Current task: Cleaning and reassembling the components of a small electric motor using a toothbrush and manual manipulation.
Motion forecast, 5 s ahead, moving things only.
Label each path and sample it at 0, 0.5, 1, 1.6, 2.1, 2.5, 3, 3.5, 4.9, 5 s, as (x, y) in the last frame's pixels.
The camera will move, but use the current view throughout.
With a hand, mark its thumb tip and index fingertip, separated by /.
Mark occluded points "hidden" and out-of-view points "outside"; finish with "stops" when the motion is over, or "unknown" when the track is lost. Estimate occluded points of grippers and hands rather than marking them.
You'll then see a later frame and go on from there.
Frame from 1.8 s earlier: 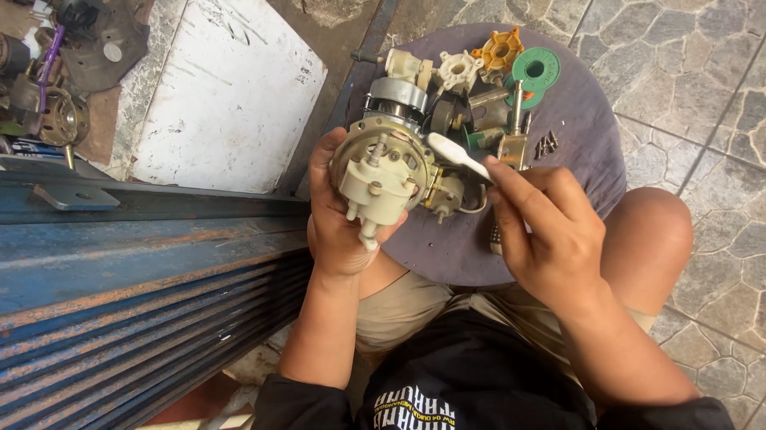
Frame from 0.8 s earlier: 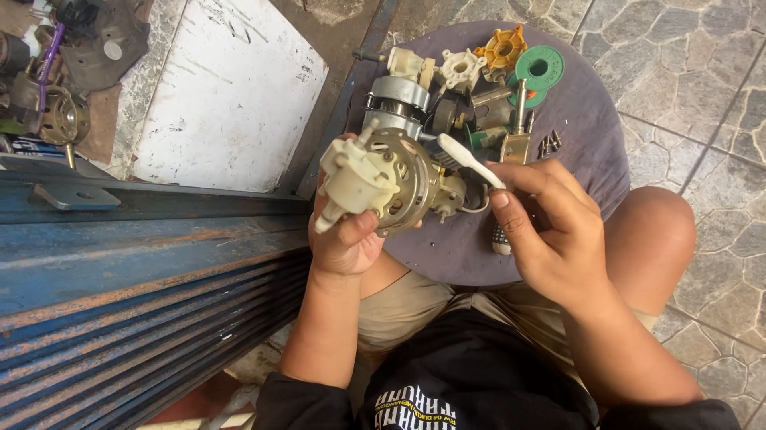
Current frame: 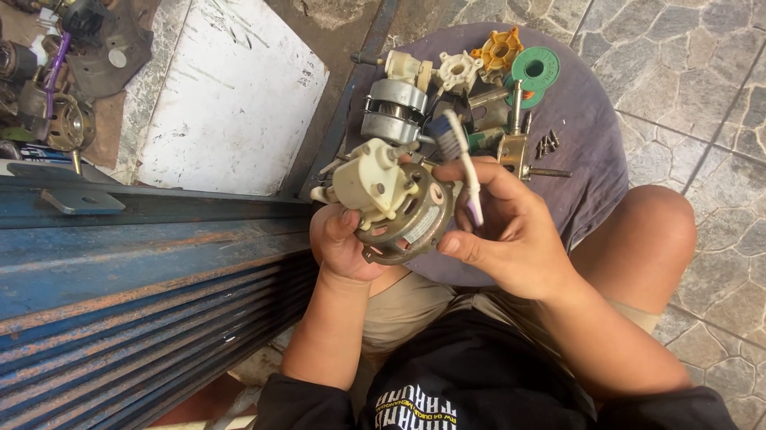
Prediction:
metal motor cover with cream plastic gearbox: (388, 199) (398, 175) (379, 188) (378, 187) (412, 180) (393, 183) (388, 199) (396, 205) (384, 172) (388, 175)
white and purple toothbrush: (473, 189) (478, 196) (498, 175) (511, 178) (496, 181) (499, 182) (486, 203) (499, 187) (476, 221) (483, 224)
left hand: (351, 205)/(380, 154) (393, 222)/(395, 150) (395, 230)/(371, 153) (357, 234)/(374, 147) (397, 227)/(397, 149) (412, 225)/(380, 137) (401, 244)/(370, 138) (408, 258)/(376, 152) (408, 221)/(353, 123) (407, 226)/(358, 120)
right hand: (437, 249)/(444, 187) (459, 230)/(459, 181) (495, 190)/(499, 187) (514, 186)/(504, 169) (447, 226)/(474, 172) (502, 188)/(495, 166) (490, 211)/(486, 194) (484, 207)/(465, 179) (477, 226)/(468, 215) (481, 228)/(475, 219)

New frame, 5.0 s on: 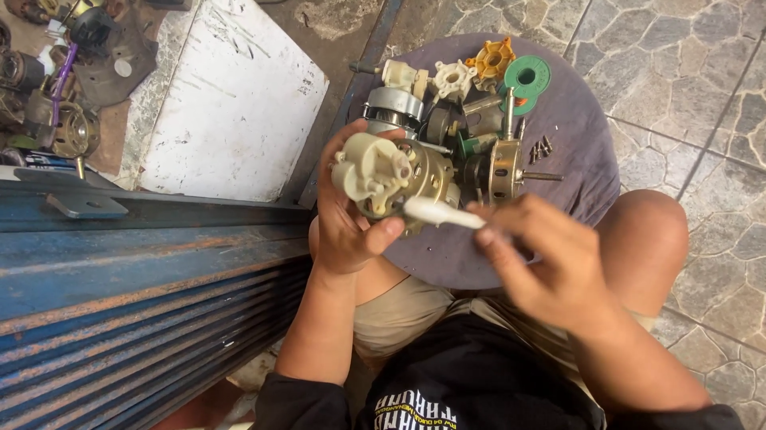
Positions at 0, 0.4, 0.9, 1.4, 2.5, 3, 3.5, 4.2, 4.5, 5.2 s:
metal motor cover with cream plastic gearbox: (388, 174) (410, 193) (399, 179) (381, 175) (398, 215) (405, 189) (387, 170) (372, 175) (377, 187) (404, 162)
white and purple toothbrush: (481, 223) (487, 178) (482, 199) (480, 195) (495, 198) (502, 198) (486, 186) (473, 183) (490, 180) (491, 200)
left hand: (406, 225)/(360, 121) (411, 242)/(388, 121) (432, 229)/(383, 125) (415, 216)/(374, 119) (417, 270)/(407, 162) (415, 250)/(376, 137) (408, 215)/(370, 131) (375, 210)/(361, 128) (378, 229)/(372, 140) (365, 193)/(380, 113)
right hand: (479, 228)/(473, 218) (452, 227)/(449, 167) (447, 219)/(454, 178) (481, 207)/(491, 202) (456, 226)/(454, 183) (459, 221)/(473, 178) (444, 227)/(457, 178) (481, 200)/(475, 182) (491, 192)/(488, 167) (444, 207)/(470, 202)

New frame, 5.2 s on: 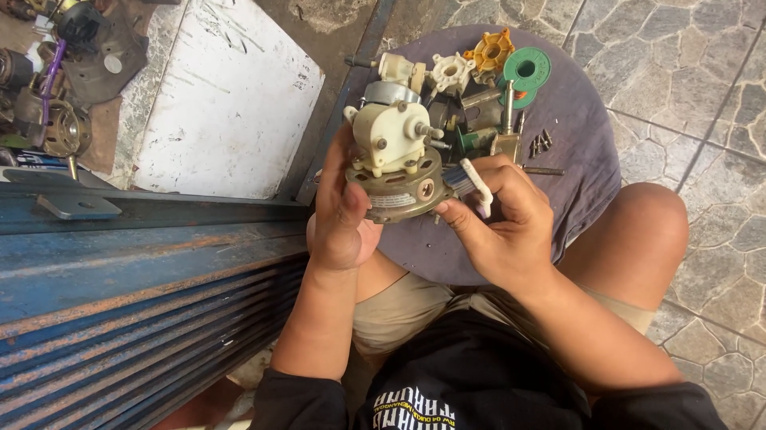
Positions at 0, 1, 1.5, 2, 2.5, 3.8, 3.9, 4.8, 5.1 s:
metal motor cover with cream plastic gearbox: (396, 160) (366, 162) (367, 170) (358, 176) (384, 171) (367, 173) (371, 170) (378, 157) (382, 162)
white and purple toothbrush: (485, 197) (490, 178) (453, 209) (483, 181) (462, 179) (489, 177) (475, 183) (467, 177) (452, 184)
left hand: (356, 193)/(371, 111) (324, 180)/(339, 114) (327, 183)/(354, 118) (315, 195)/(337, 122) (337, 200)/(357, 133) (303, 168)/(352, 134) (297, 166)/(367, 126) (320, 170)/(381, 134) (348, 189)/(381, 134)
right hand: (438, 205)/(464, 199) (493, 183)/(484, 171) (456, 211)/(443, 199) (484, 188)/(476, 173) (465, 186)/(456, 170) (483, 182)/(477, 160) (470, 192)/(462, 171) (466, 185)/(460, 164) (453, 189)/(445, 171)

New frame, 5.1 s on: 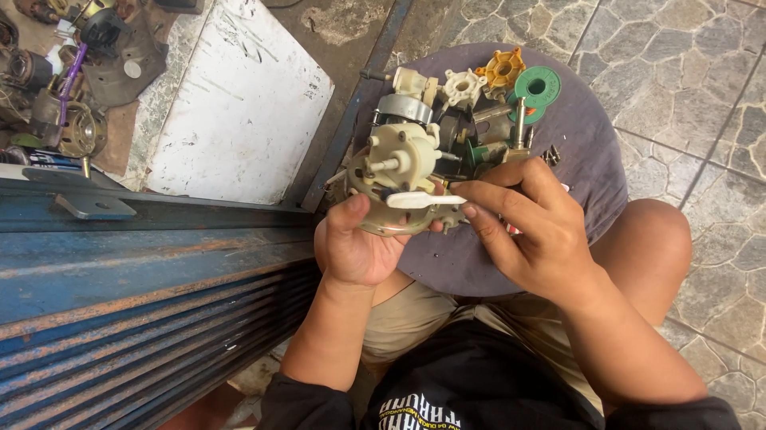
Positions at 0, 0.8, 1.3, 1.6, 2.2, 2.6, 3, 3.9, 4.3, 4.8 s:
metal motor cover with cream plastic gearbox: (399, 177) (377, 176) (386, 179) (389, 175) (395, 178) (388, 175) (392, 176) (427, 204) (447, 192) (401, 172)
white and purple toothbrush: (467, 201) (497, 188) (475, 202) (487, 196) (492, 197) (502, 196) (501, 206) (519, 185) (541, 168) (526, 156)
left hand: (365, 202)/(398, 149) (332, 189)/(382, 150) (351, 206)/(391, 153) (355, 204)/(373, 142) (384, 222)/(365, 147) (388, 219)/(357, 146) (414, 220)/(347, 153) (458, 219)/(392, 224) (407, 265)/(364, 150) (391, 211)/(377, 140)
right hand: (467, 205)/(461, 187) (496, 195)/(492, 175) (474, 209)/(466, 191) (486, 204)/(481, 187) (492, 204)/(485, 186) (501, 203)/(496, 185) (501, 212)/(496, 194) (466, 222)/(479, 144) (471, 213)/(473, 138) (529, 165)/(503, 113)

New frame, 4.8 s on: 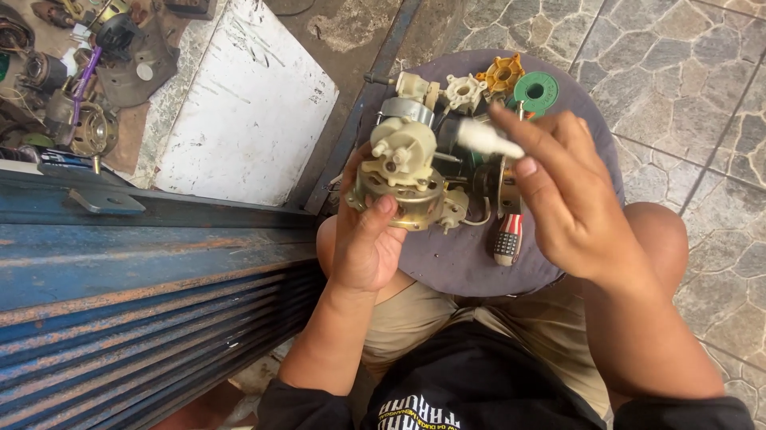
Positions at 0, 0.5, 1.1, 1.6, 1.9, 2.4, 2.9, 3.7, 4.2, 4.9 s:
metal motor cover with cream plastic gearbox: (400, 171) (401, 170) (403, 171) (395, 172) (396, 173) (396, 184) (400, 191) (388, 193) (389, 195) (407, 191)
white and purple toothbrush: (519, 153) (484, 185) (492, 188) (499, 193) (503, 188) (502, 175) (528, 174) (496, 180) (502, 174) (552, 174)
left hand: (390, 207)/(377, 140) (400, 215)/(375, 151) (420, 217)/(372, 159) (418, 215)/(364, 162) (417, 218)/(366, 162) (404, 231)/(367, 159) (408, 234)/(375, 164) (346, 212)/(394, 153) (347, 180)/(424, 174) (373, 220)/(394, 142)
right hand: (522, 162)/(498, 112) (482, 196)/(483, 186) (484, 196)/(488, 186) (493, 201)/(498, 192) (495, 195)/(504, 193) (500, 185)/(509, 177) (523, 184)/(544, 183) (492, 189)/(504, 186) (458, 196)/(456, 155) (456, 176)/(466, 165)

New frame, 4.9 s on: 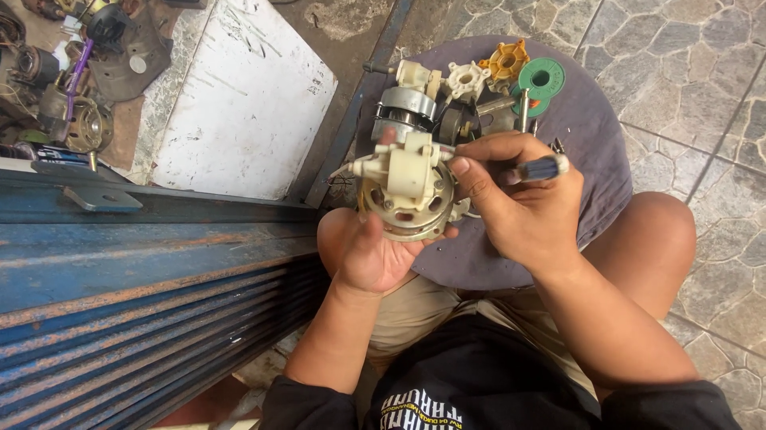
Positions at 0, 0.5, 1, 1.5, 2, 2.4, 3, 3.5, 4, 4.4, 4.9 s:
metal motor cover with cream plastic gearbox: (407, 185) (384, 182) (381, 181) (382, 183) (384, 195) (381, 192) (393, 178) (399, 175) (392, 162) stops
white and purple toothbrush: (558, 168) (506, 167) (484, 202) (490, 173) (496, 187) (512, 149) (496, 193) (486, 206) (500, 185) (481, 184) (501, 179)
left hand: (372, 215)/(394, 135) (349, 191)/(389, 137) (345, 179)/(406, 148) (343, 182)/(414, 149) (345, 185)/(438, 167) (340, 187)/(430, 160) (357, 196)/(381, 128) (378, 229)/(362, 123) (370, 207)/(348, 130) (381, 223)/(343, 151) (395, 214)/(334, 149)
right hand: (458, 170)/(468, 158) (490, 189)/(479, 126) (479, 208)/(488, 197) (481, 177)/(495, 183) (494, 193)/(507, 188) (508, 153)/(520, 154) (491, 202)/(497, 193) (483, 215)/(491, 204) (495, 191)/(510, 187) (478, 194)/(491, 187) (498, 187)/(512, 185)

